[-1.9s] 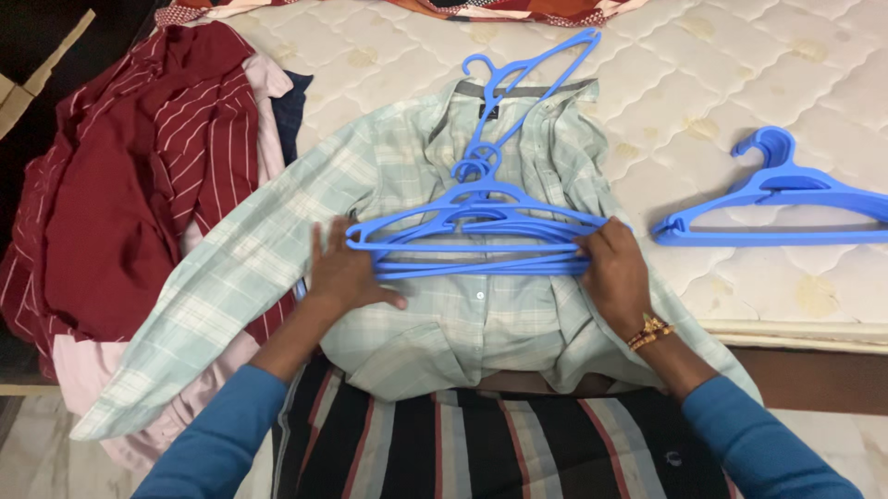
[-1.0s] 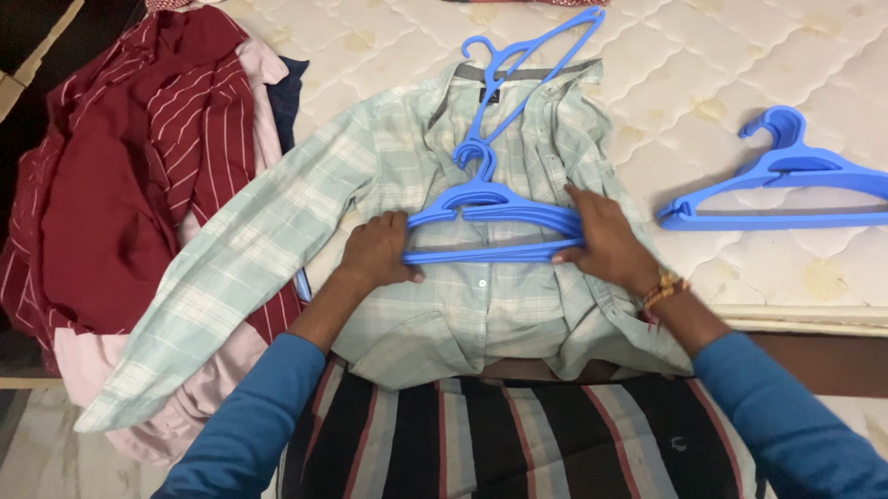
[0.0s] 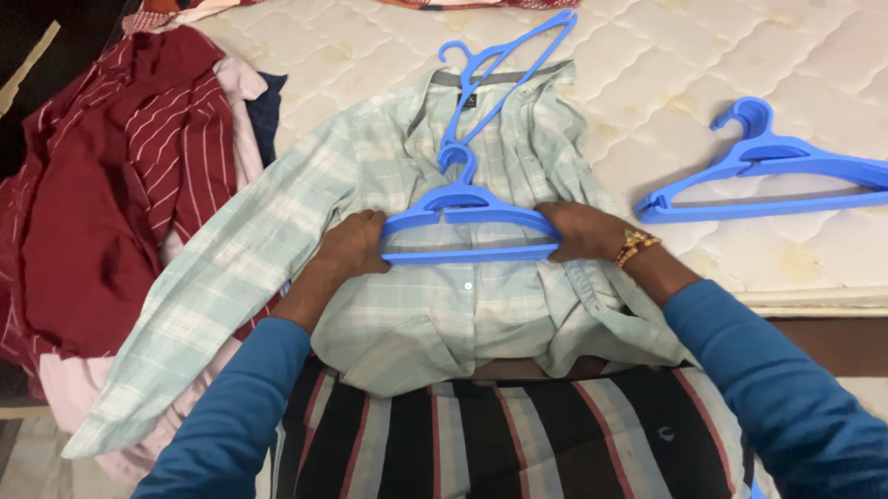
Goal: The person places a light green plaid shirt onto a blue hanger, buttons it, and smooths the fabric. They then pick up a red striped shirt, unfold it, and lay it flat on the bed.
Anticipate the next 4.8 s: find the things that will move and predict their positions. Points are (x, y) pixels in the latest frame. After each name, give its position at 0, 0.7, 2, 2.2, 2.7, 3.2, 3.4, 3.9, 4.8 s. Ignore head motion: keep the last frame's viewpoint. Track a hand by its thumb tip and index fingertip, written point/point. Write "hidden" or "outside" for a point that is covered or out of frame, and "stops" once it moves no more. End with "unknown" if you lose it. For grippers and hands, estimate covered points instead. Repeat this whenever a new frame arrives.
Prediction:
stack of blue hangers: (465, 215) (472, 214) (518, 165) stops
stack of blue hangers: (766, 166) (766, 166) (768, 141) (769, 131) (792, 117) (818, 53) (811, 43) (748, 34) (737, 36)
left hand: (386, 270)/(381, 226) (386, 271)/(380, 234) (643, 202)/(641, 149) (662, 216)/(659, 158) (659, 181)/(666, 136) (693, 121)/(698, 75) (687, 114)/(687, 81) (628, 99)/(626, 58) (623, 94)/(632, 50)
right hand: (554, 260)/(534, 218) (559, 267)/(539, 194) (725, 201)/(724, 191) (723, 195)/(722, 189) (745, 177)/(744, 172) (780, 114)/(776, 110) (772, 109)/(770, 104) (709, 86)/(702, 87) (709, 83)/(706, 76)

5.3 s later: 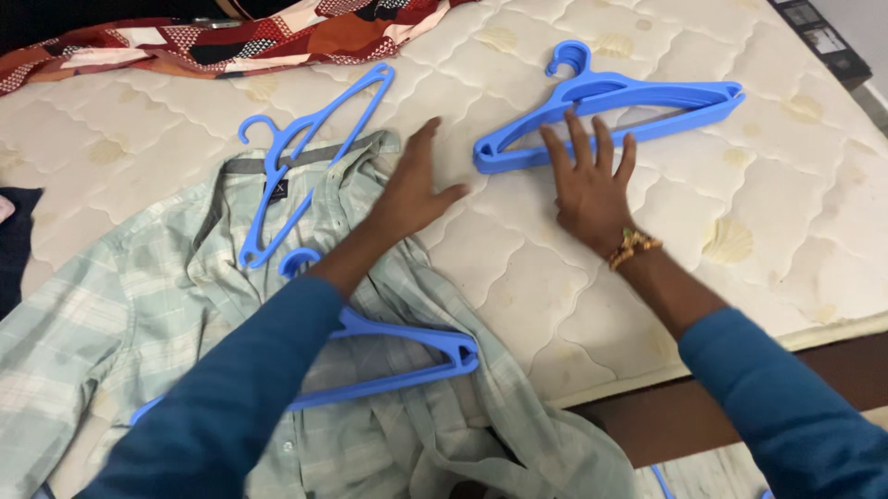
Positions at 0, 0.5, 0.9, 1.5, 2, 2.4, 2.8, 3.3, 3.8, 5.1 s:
stack of blue hangers: (354, 340) (311, 366) (306, 388) (287, 399) (304, 377) (313, 371) (311, 376) (336, 344) (540, 239) (650, 204)
left hand: (468, 188)/(435, 116) (309, 359)/(264, 269) (273, 410)/(234, 324) (260, 473)/(218, 376) (248, 466)/(232, 376) (241, 450)/(228, 381) (230, 450)/(226, 377) (227, 424)/(227, 336) (453, 314)/(446, 253) (568, 268)/(566, 210)
right hand: (564, 201)/(549, 130) (420, 355)/(412, 292) (381, 406)/(351, 343) (364, 415)/(346, 365) (380, 408)/(365, 396) (398, 396)/(387, 394) (398, 398)/(395, 398) (426, 379)/(421, 378) (606, 279)/(596, 272) (705, 252)/(694, 241)

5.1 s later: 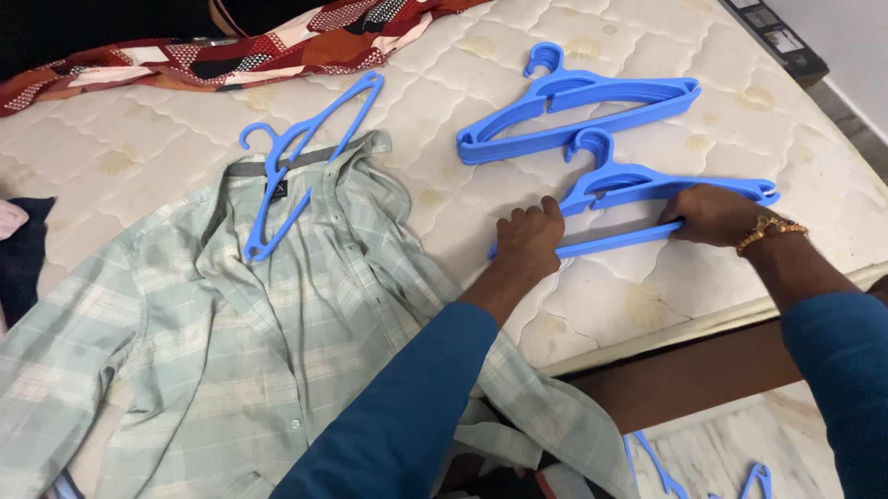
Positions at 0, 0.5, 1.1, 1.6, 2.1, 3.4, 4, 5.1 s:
stack of blue hangers: (619, 194) (625, 185) (613, 184) (615, 176) (608, 177) (611, 199) stops
single blue hanger: (305, 152) (305, 152) (305, 152) (305, 152) (305, 152) (305, 152) (305, 152) (288, 172)
left hand: (545, 258)/(541, 203) (551, 248)/(546, 197) (549, 252)/(536, 187) (548, 245)/(534, 180) (549, 249)/(533, 201) (447, 254)/(401, 180) (272, 297)/(241, 259) (231, 293)/(204, 263)
right hand: (676, 238)/(666, 228) (680, 230)/(671, 220) (678, 225)/(666, 214) (675, 219)/(661, 209) (667, 221)/(654, 210) (523, 261)/(513, 225) (395, 328)/(370, 266) (401, 327)/(372, 271)

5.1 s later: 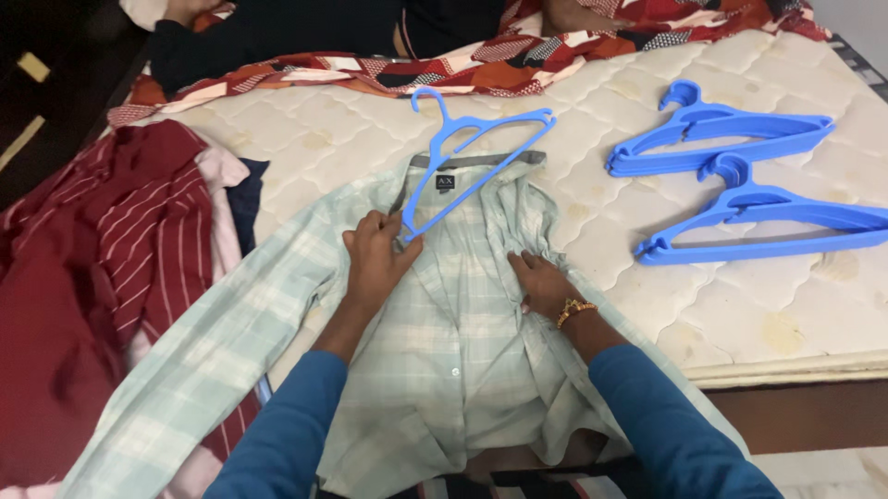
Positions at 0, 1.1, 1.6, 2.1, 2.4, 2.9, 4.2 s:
single blue hanger: (469, 155) (492, 244) (500, 255) (502, 254) (499, 251) (530, 210) (435, 202)
light green plaid shirt: (451, 312) (451, 312) (451, 312) (451, 312) (451, 312) (434, 323) (430, 313)
left hand: (418, 244)/(402, 217) (370, 331)/(361, 291) (391, 335)/(364, 289) (390, 336)/(364, 290) (390, 334)/(364, 288) (390, 239)/(369, 229) (380, 243)/(382, 217)
right hand: (528, 307)/(511, 253) (527, 296)/(505, 280) (518, 297)/(507, 286) (512, 295)/(506, 284) (508, 293)/(504, 283) (531, 264)/(528, 258) (468, 221)/(466, 203)

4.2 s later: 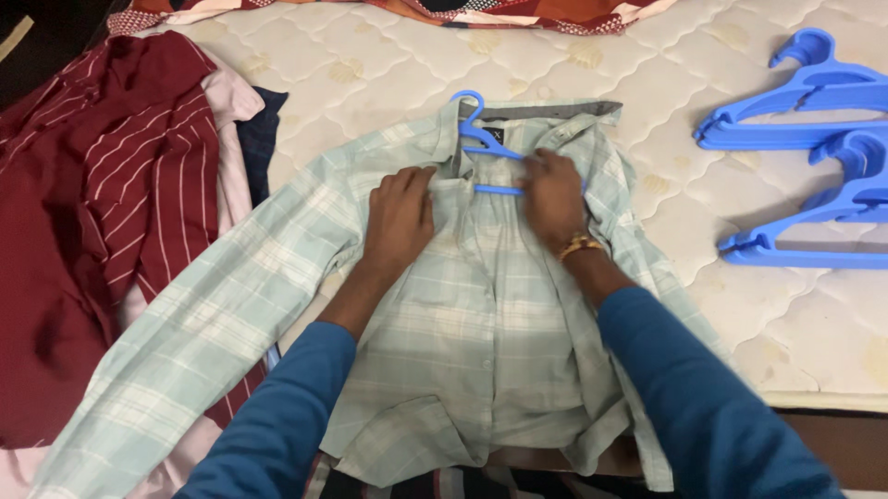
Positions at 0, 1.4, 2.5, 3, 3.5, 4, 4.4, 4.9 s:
single blue hanger: (491, 155) (471, 170) (483, 147) (483, 147) (482, 146) (494, 128) stops
left hand: (427, 199)/(432, 169) (456, 207)/(464, 202) (446, 238)/(440, 222) (438, 266)/(421, 271) (479, 210)/(483, 196) (507, 179)/(510, 181) (509, 173)/(497, 162) (492, 223)/(483, 202)
right hand: (526, 180)/(526, 159) (638, 125)/(641, 135) (486, 243)/(516, 225) (490, 237)/(487, 235) (508, 205)/(541, 188) (543, 173)/(551, 176) (545, 199)/(552, 194) (549, 284)/(567, 290)

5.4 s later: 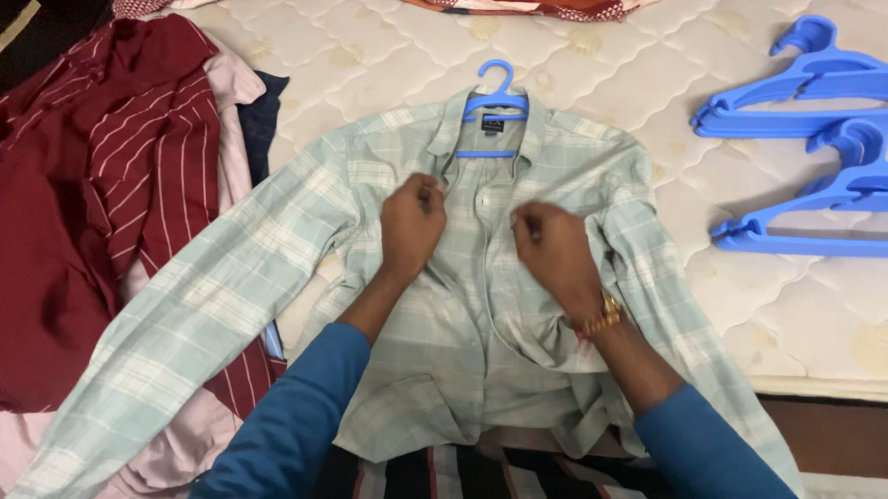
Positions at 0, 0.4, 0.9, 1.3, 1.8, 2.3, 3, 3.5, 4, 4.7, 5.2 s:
left hand: (440, 185)/(436, 182) (460, 179)/(457, 166) (479, 173)/(473, 172) (464, 176)/(469, 191) (469, 186)/(472, 184) (477, 182)/(481, 182) (478, 183)/(480, 181) (481, 184)/(486, 187) (481, 186)/(486, 188) stops
right hand: (515, 220)/(517, 221) (509, 174)/(532, 175) (529, 170)/(531, 178) (512, 172)/(511, 175) (494, 184)/(504, 189) (489, 186)/(494, 190) (486, 191)/(492, 192) (500, 189)/(494, 191) (491, 188)/(490, 189) (489, 194)/(491, 195) (495, 193)/(494, 196)

